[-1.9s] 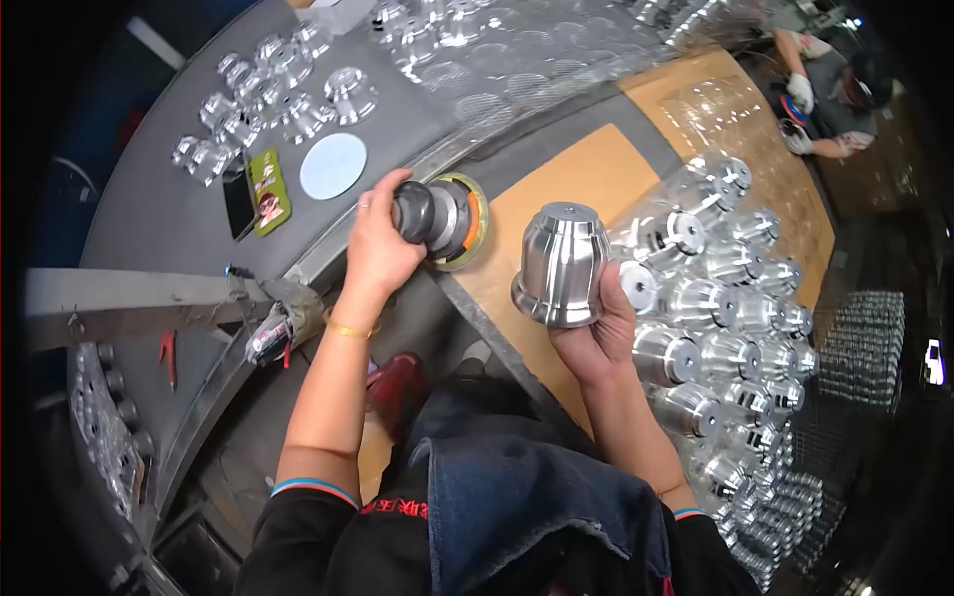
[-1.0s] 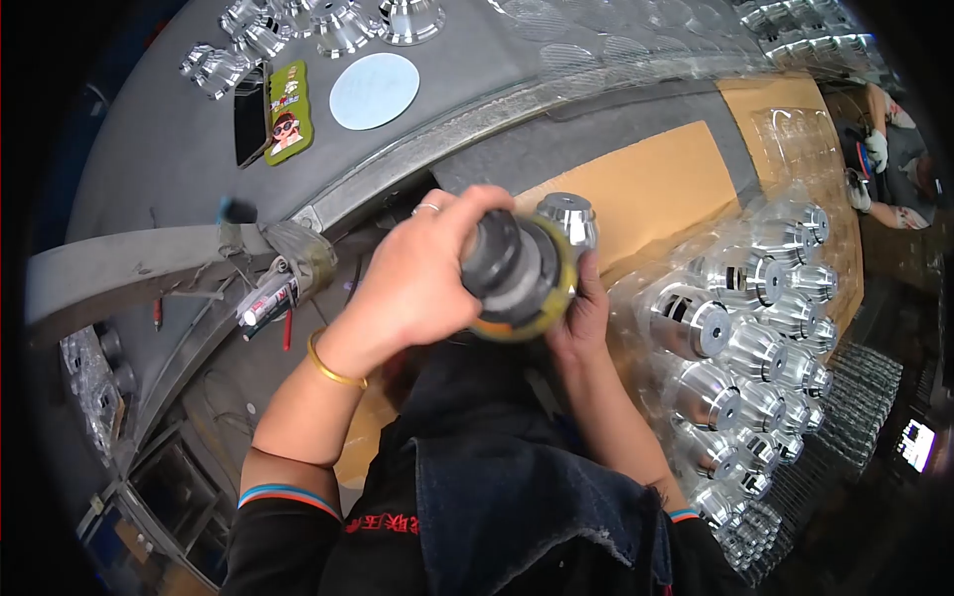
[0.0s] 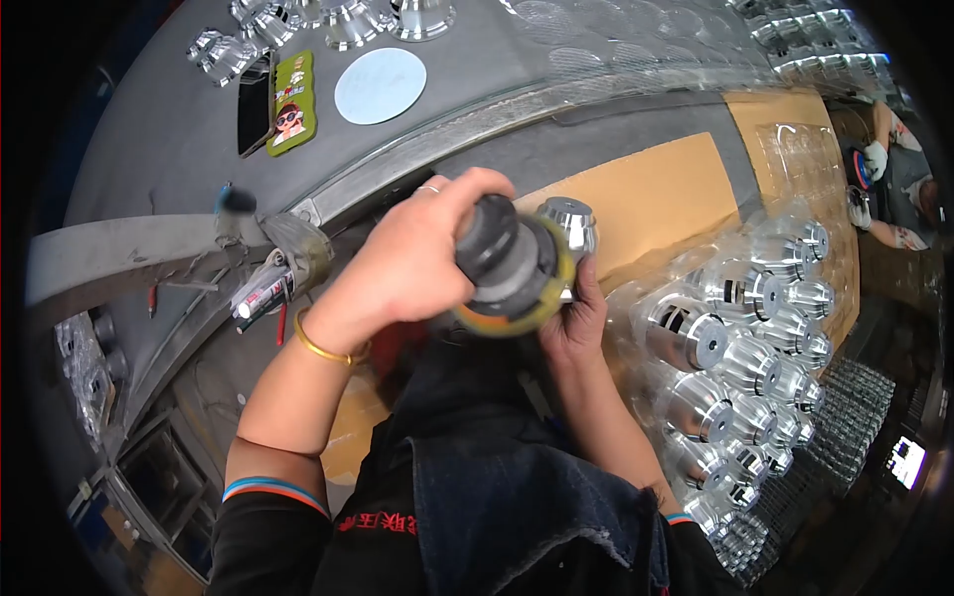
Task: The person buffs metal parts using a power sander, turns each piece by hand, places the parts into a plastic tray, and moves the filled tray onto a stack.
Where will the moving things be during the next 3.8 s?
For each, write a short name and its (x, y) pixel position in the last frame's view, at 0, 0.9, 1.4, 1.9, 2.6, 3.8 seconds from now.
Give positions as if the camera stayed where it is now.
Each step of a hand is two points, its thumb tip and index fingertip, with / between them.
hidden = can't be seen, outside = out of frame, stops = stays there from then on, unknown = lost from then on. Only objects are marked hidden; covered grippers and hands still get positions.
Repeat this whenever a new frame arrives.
power sander with yellow pad: (510, 265) (535, 290) (516, 257) (514, 244) (509, 248) (490, 228)
left hand: (452, 271)/(495, 196) (476, 294)/(534, 221) (457, 274)/(500, 192) (465, 260)/(502, 192) (460, 273)/(492, 201) (451, 252)/(472, 189)
right hand: (592, 254)/(559, 228) (568, 251)/(533, 226) (597, 251)/(567, 226) (590, 244)/(563, 222) (593, 244)/(563, 222) (605, 236)/(578, 216)

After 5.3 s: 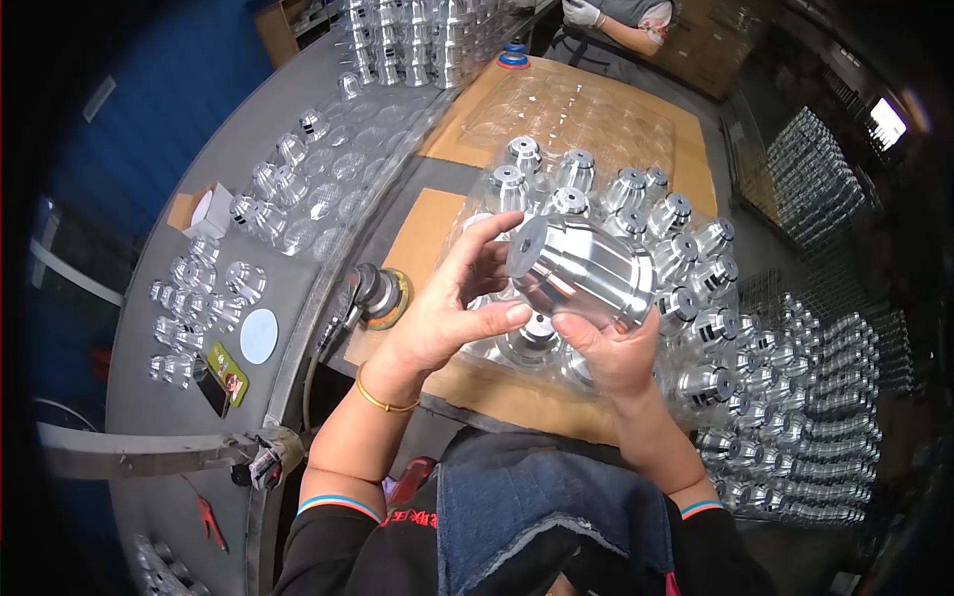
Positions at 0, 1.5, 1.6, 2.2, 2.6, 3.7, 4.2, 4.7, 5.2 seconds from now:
shiny metal cup-shaped part: (581, 271) (628, 299) (633, 299) (670, 357) (647, 373) stops
shiny metal cup-shaped part: (701, 384) (701, 384) (701, 384) (701, 384) (705, 388) (713, 328) (690, 313) (653, 307) (650, 300)
left hand: (526, 310)/(517, 217) (638, 347)/(631, 236) (650, 347)/(642, 238) (686, 380)/(703, 331) (713, 408)/(745, 375) (730, 359)/(724, 276) (697, 357)/(696, 255) (658, 249)/(666, 236) (638, 228)/(675, 224)
right hand: (559, 320)/(576, 252) (654, 377)/(660, 352) (656, 378)/(663, 352) (782, 381)/(784, 367) (787, 406)/(788, 395) (741, 393)/(743, 370) (780, 339)/(746, 311) (629, 364)/(634, 363) (726, 303)/(672, 275)

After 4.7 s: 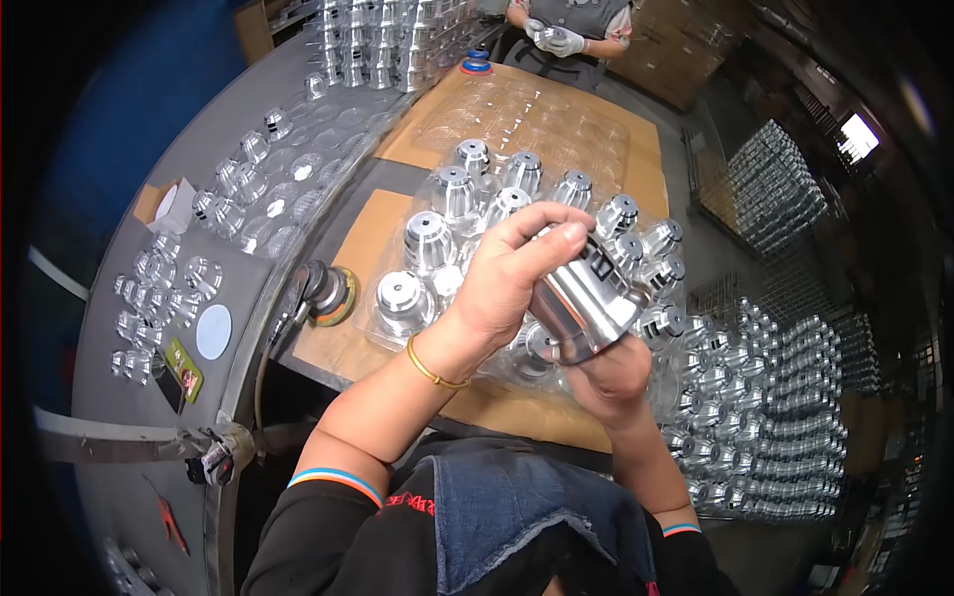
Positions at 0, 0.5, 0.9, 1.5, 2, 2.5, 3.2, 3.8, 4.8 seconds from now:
shiny metal cup-shaped part: (584, 298) (579, 290) (575, 289) (579, 262) (551, 254) (538, 255) (548, 252) (550, 257) (613, 282)
left hand: (571, 230)/(585, 221) (546, 208)/(591, 208) (533, 201)/(578, 199) (590, 284)/(552, 163) (555, 313)/(508, 153) (535, 294)/(492, 154) (505, 286)/(484, 157) (527, 288)/(507, 175) (641, 317)/(613, 222)
right hand: (556, 351)/(558, 349) (653, 288)/(596, 261) (652, 291)/(596, 263) (650, 290)/(615, 267) (629, 274)/(580, 243) (617, 280)/(562, 248) (524, 319)/(529, 295) (586, 326)/(580, 279) (661, 328)/(665, 312)

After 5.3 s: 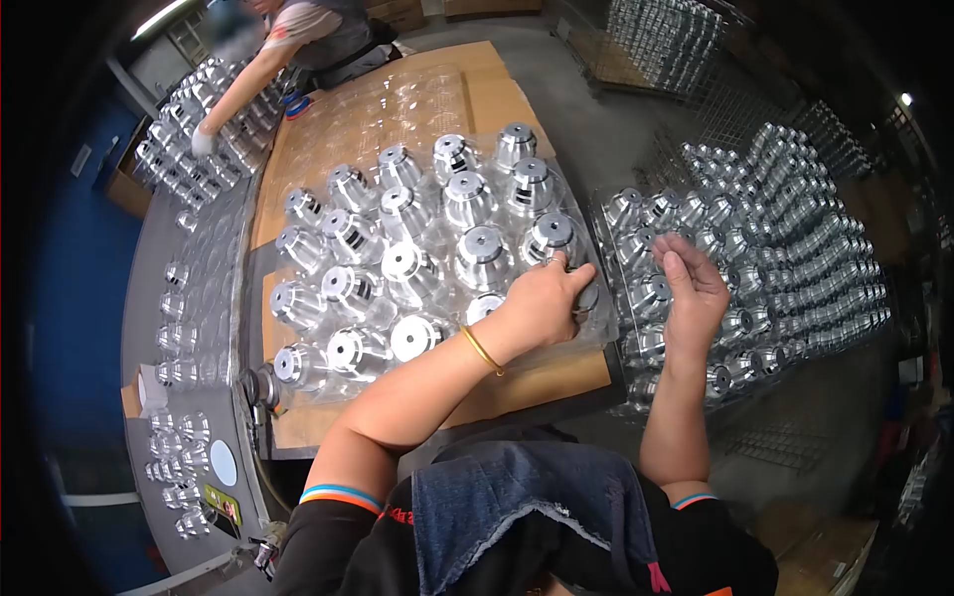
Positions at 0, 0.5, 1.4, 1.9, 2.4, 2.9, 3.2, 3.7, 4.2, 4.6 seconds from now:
shiny metal cup-shaped part: (574, 294) (564, 310) stops
shiny metal cup-shaped part: (549, 238) (561, 238) (410, 256) (315, 297) (295, 318) (301, 311) (306, 302) (295, 316) stops
left hand: (573, 324)/(587, 271) (581, 297)/(596, 250) (350, 351)/(299, 220) (183, 315)/(202, 291) (161, 346)/(183, 321) (153, 335)/(183, 292) (154, 336)/(180, 283) (161, 334)/(187, 282) stops
right hand: (670, 254)/(671, 238) (690, 262)/(688, 246) (407, 255)/(376, 223) (311, 388)/(293, 383) (245, 335)/(240, 319) (266, 309)/(250, 314) (294, 279)/(261, 294) (235, 371)/(238, 319) (272, 428)/(251, 371) (283, 416)/(257, 381)

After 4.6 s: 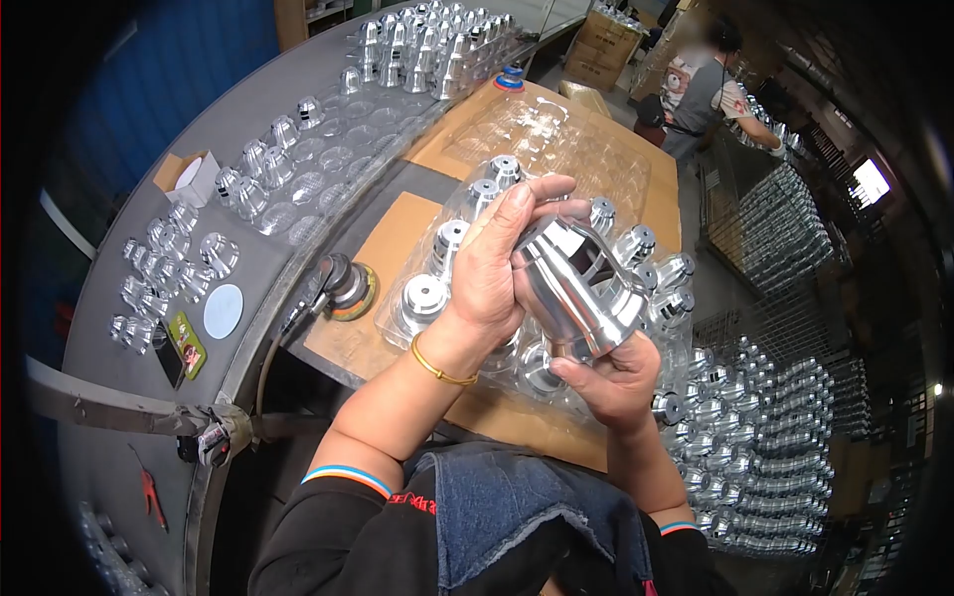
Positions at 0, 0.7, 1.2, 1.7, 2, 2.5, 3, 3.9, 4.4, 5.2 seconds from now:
shiny metal cup-shaped part: (580, 288) (596, 284) (589, 290) (579, 289) (572, 279) (570, 287) (588, 293) (732, 361) (767, 386) (751, 377)
left hand: (509, 187)/(562, 184) (611, 304)/(598, 214) (551, 218)/(582, 212) (525, 226)/(556, 213) (515, 212)/(547, 199) (513, 215)/(550, 202) (539, 220)/(574, 213) (755, 369)/(756, 315) (749, 419)/(788, 383) (736, 392)/(759, 412)
right hand: (554, 368)/(563, 322) (608, 355)/(596, 292) (574, 361)/(576, 312) (646, 312)/(599, 274) (564, 361)/(570, 331) (557, 341)/(559, 338) (583, 341)/(581, 321) (722, 388)/(732, 372) (789, 402)/(784, 387) (784, 389)/(783, 373)

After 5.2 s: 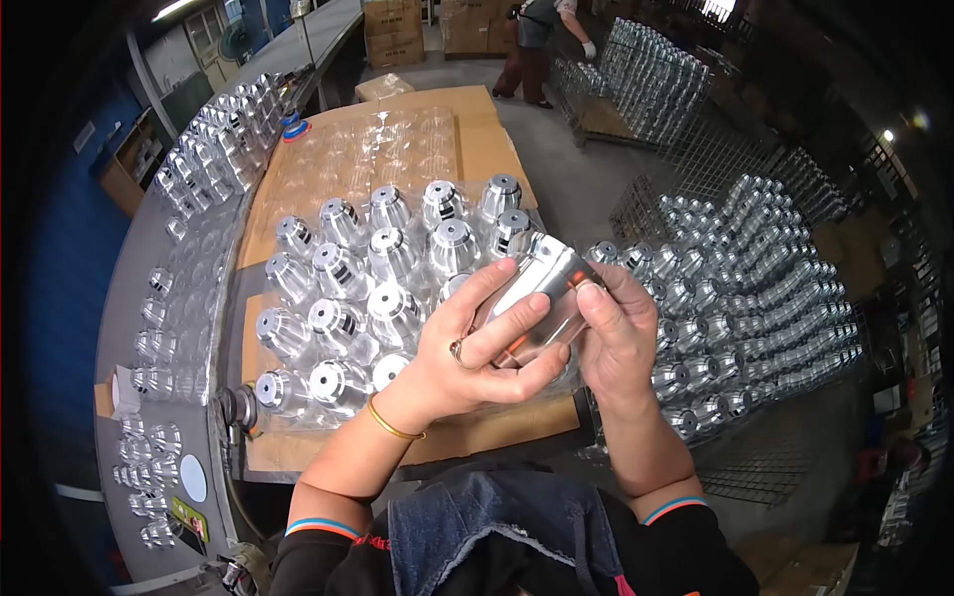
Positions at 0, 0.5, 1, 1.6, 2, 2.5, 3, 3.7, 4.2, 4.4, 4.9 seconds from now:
shiny metal cup-shaped part: (511, 232) (511, 232) (516, 237) (564, 250) (542, 274) (516, 296) (489, 301) (477, 296) (463, 302) (432, 329) (333, 362)
left hand: (530, 330)/(559, 350) (522, 299)/(539, 260) (550, 276)/(557, 235) (548, 262)/(555, 179) (506, 303)/(496, 213) (424, 233)/(454, 226) (363, 259)/(419, 231) (309, 244)/(374, 236) (309, 249)/(368, 240) (307, 266)/(356, 278) (191, 334)/(225, 316)
right hand: (593, 290)/(580, 267) (646, 265)/(646, 242) (647, 255)/(645, 240) (627, 234)/(602, 222) (590, 295)/(555, 251) (477, 379)/(480, 347) (512, 341)/(477, 289) (431, 401)/(434, 359) (415, 402)/(416, 320) (412, 340)/(369, 313) (273, 351)/(255, 353)

